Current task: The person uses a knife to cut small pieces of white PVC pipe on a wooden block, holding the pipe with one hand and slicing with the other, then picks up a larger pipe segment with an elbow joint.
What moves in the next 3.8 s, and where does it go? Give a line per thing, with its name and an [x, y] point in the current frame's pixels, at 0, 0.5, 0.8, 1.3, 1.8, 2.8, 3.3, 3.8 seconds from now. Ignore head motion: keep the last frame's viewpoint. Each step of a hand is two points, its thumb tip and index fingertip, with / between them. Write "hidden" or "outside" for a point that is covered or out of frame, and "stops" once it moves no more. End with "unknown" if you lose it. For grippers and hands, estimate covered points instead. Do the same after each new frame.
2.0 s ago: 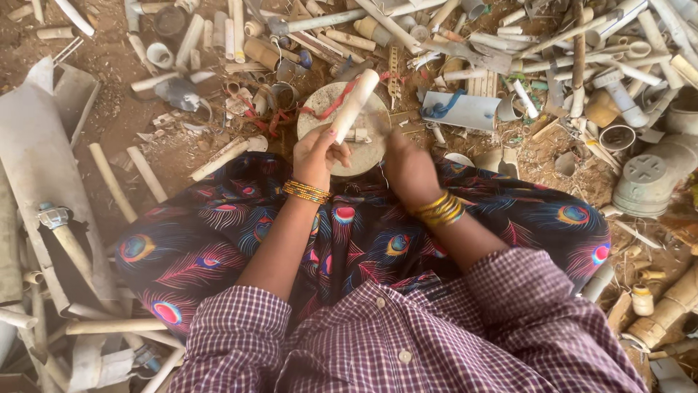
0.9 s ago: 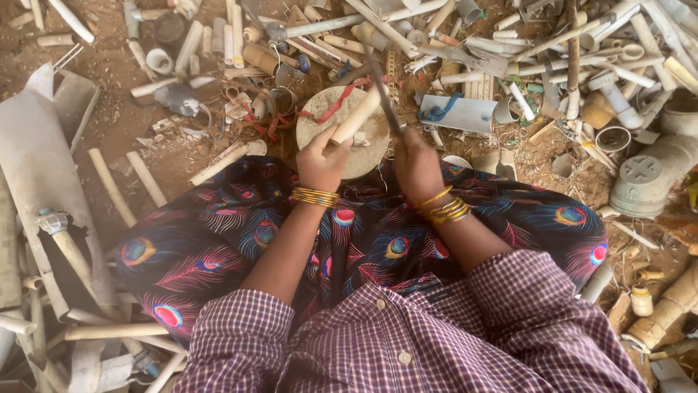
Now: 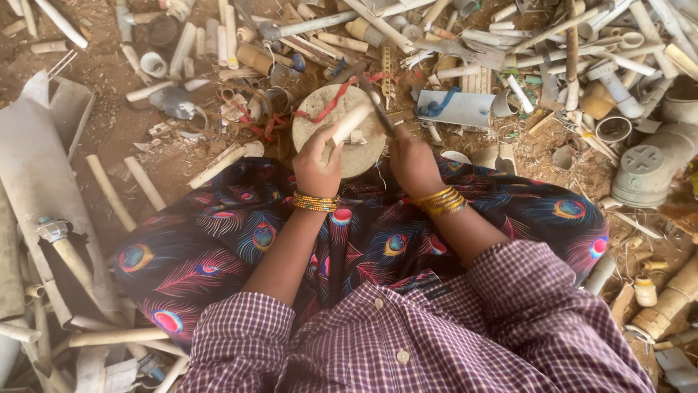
knife with green and blue handle: [377, 107] [416, 98] [423, 97] [378, 120] [348, 147] [401, 93] [376, 109] [360, 116]
short plain white pipe: [350, 123] [370, 139] [370, 143] [346, 125] [348, 123] hidden hidden hidden
left hand: [339, 144]/[333, 129] [341, 149]/[351, 141] [362, 160]/[354, 127] [343, 144]/[329, 124] [342, 144]/[330, 124] [227, 146]/[213, 126] [325, 155]/[328, 149] [335, 150]/[333, 148]
right hand: [388, 146]/[393, 148] [400, 125]/[400, 134] [400, 128]/[403, 122] [385, 154]/[384, 127] [371, 163]/[370, 148] [400, 132]/[397, 137] [386, 144]/[385, 142] [373, 149]/[380, 153]

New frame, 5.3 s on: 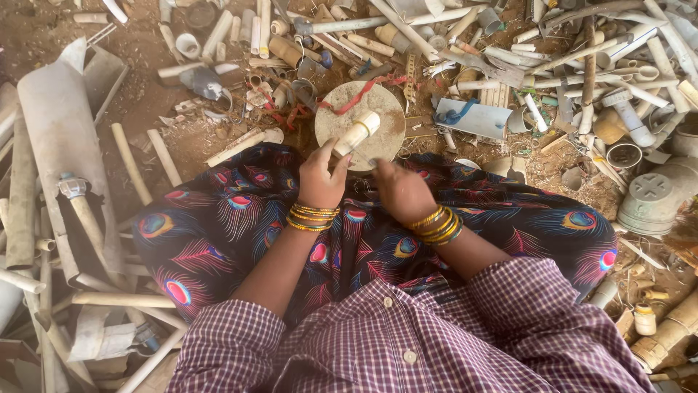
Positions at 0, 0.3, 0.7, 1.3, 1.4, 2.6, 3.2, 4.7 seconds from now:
knife with green and blue handle: [354, 160] [342, 135] [353, 115] [366, 133] [333, 136] [356, 120] [351, 119] [336, 139]
short white pipe with fitting: [356, 134] [351, 131] [347, 129] [355, 131] [351, 130] [353, 126] [346, 120] [356, 131]
left hand: [348, 153]/[333, 136] [344, 150]/[336, 135] [341, 150]/[333, 134] [347, 154]/[334, 134] [342, 149]/[333, 135] [323, 144]/[332, 158] [320, 143]/[338, 150] [330, 145]/[341, 161]

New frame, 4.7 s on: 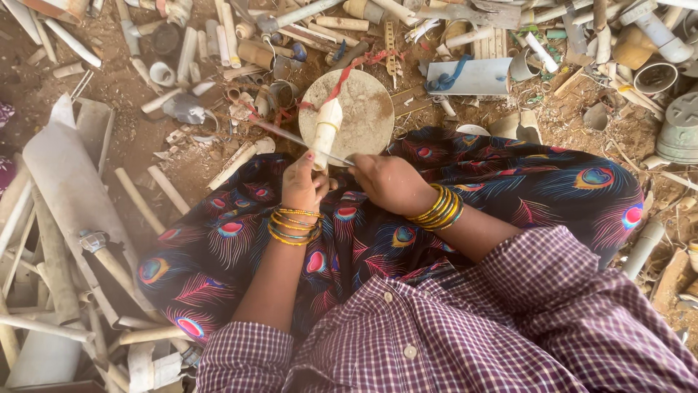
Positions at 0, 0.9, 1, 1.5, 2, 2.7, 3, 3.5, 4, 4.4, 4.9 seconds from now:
knife with green and blue handle: [309, 145] [301, 147] [348, 143] [311, 140] [309, 141] [312, 131] [311, 131] [316, 123] [351, 93] [369, 97] [387, 69]
short white pipe with fitting: [326, 132] [319, 130] [319, 131] [325, 133] [325, 132] [327, 132] [323, 128] [320, 129] [310, 121] [329, 120] [351, 134]
left hand: [307, 150]/[323, 164] [292, 148]/[313, 173] [293, 148]/[315, 173] [302, 150]/[323, 176] [307, 149]/[326, 165] [309, 150]/[328, 164] [311, 149]/[328, 159] [328, 160]/[338, 154] [335, 152]/[327, 150] [323, 149]/[305, 132] [346, 157]/[341, 163]
right hand: [354, 169]/[355, 157] [354, 171]/[353, 159] [359, 160]/[366, 156] [359, 162]/[354, 146] [355, 170]/[359, 162] [357, 166]/[362, 160] [356, 167]/[357, 157] [360, 161]/[364, 155] [377, 137]/[375, 129] [381, 141]/[383, 138] [393, 119]/[391, 122]

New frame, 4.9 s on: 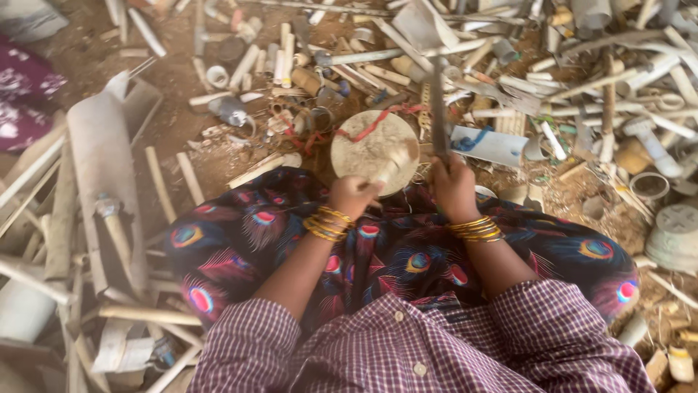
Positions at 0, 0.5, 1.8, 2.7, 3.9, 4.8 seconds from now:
knife with green and blue handle: [438, 118] [449, 124] [391, 133] [344, 116] [349, 133] [344, 129]
short white pipe with fitting: [390, 166] [272, 139] hidden hidden hidden hidden
long cream pipe: [404, 45] [404, 45] [404, 45] [404, 45] [358, 106] [330, 123]
long white pipe with flared end: [453, 48] [453, 48] [453, 48] [453, 48] [441, 83] [398, 101]
broken curved piece of wide white pipe: [423, 24] [423, 24] [423, 24] [423, 24] [423, 24] [363, 91]
left hand: [382, 184]/[375, 190] [253, 188]/[264, 181] [400, 202]/[391, 193] [376, 161]/[380, 167] [379, 173]/[382, 177] [374, 165]/[377, 170]
right hand: [434, 161]/[430, 163] [439, 155]/[434, 156] [391, 165]/[386, 147] [436, 80]/[445, 57] [378, 121]/[379, 97] [403, 91]/[402, 86]

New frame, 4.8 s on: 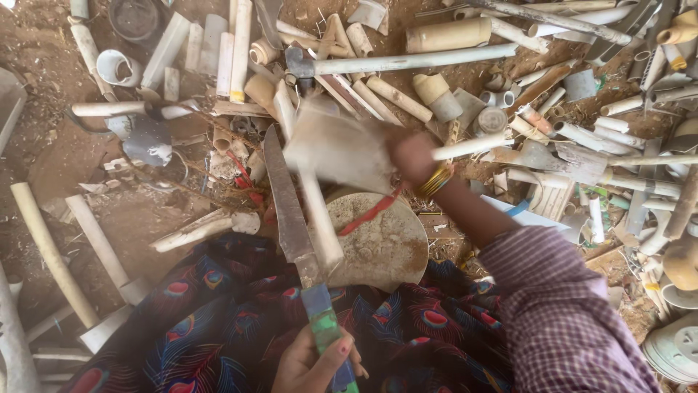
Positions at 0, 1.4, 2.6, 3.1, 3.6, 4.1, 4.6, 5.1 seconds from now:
knife with green and blue handle: [299, 246] [290, 261] [264, 318] outside outside [376, 329] [311, 317] [348, 316]
long pale pipe with grey elbow: [398, 61] [416, 122] [480, 260] [397, 347] outside outside outside outside
broken curved piece of wide white pipe: [338, 147] [327, 133] stops
left hand: [342, 343]/[346, 338] [335, 367]/[340, 358] outside/[320, 369] outside outside [214, 358]/[153, 361] [192, 373]/[170, 355] [204, 388]/[178, 358]
right hand: [401, 145]/[400, 137] [379, 120]/[394, 104] [419, 254]/[428, 236] [363, 316]/[367, 290] outside [360, 378]/[365, 345] [325, 368]/[334, 338] [326, 357]/[338, 333]

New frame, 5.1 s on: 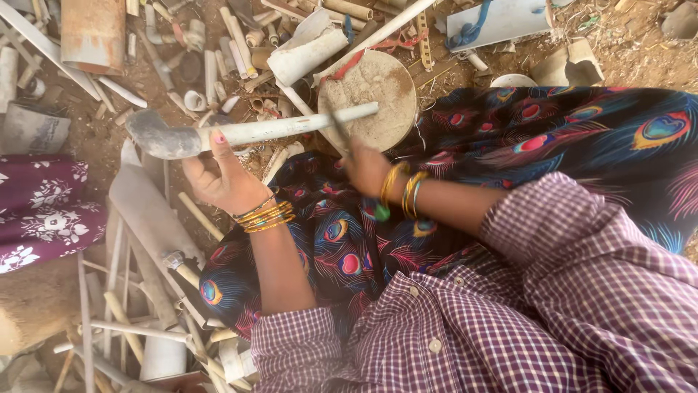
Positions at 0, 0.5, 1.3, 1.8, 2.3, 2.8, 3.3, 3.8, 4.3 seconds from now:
knife with green and blue handle: [340, 131] [375, 114] [349, 117] [284, 145] [294, 136] [284, 139] [299, 118] [290, 138] [335, 130]
long pale pipe with grey elbow: [262, 130] [264, 135] [267, 127] [268, 121] [274, 123] [280, 120] [275, 123] stops
left hand: [214, 135]/[200, 130] [207, 137]/[189, 145] [218, 141]/[197, 123] [220, 140]/[199, 126] [230, 140]/[213, 126] [232, 140]/[213, 119] [231, 141]/[202, 117] [225, 141]/[196, 119] [223, 138]/[202, 119]
right hand: [339, 165]/[345, 151] [359, 171]/[361, 155] [349, 155]/[350, 138] [327, 179]/[320, 157] [320, 178]/[314, 154] [318, 180]/[311, 153] [328, 172]/[328, 149] [336, 172]/[333, 154] [353, 165]/[357, 149]

